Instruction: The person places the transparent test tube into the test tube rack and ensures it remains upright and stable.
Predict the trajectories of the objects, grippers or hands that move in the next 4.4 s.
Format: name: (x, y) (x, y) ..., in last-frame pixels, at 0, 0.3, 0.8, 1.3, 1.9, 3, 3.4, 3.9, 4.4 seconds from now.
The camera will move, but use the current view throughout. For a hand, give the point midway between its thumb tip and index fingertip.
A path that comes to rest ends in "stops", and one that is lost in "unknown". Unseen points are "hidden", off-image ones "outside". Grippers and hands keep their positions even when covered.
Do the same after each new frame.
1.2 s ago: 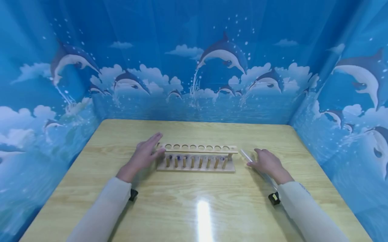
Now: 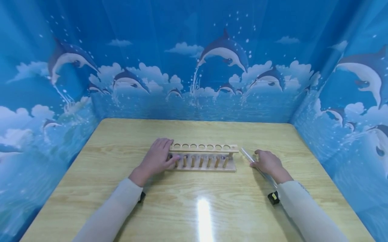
transparent glass test tube: (257, 165) (257, 165) (257, 165) (258, 160) (256, 150) (257, 139) (261, 136) (261, 135) (257, 136)
right hand: (253, 159) (252, 162) (253, 165) (253, 157) (252, 144) (255, 138) (259, 135) (261, 134) (257, 134)

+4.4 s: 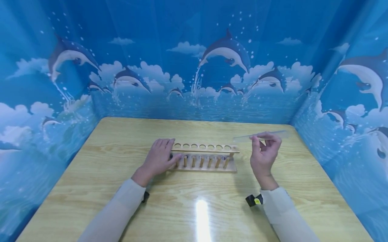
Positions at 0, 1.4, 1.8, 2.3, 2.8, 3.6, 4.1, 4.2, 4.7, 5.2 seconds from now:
transparent glass test tube: (259, 136) (241, 131) (237, 134) (234, 137) (232, 140) (230, 143) stops
right hand: (259, 135) (239, 130) (235, 131) (232, 133) (231, 135) (229, 137) stops

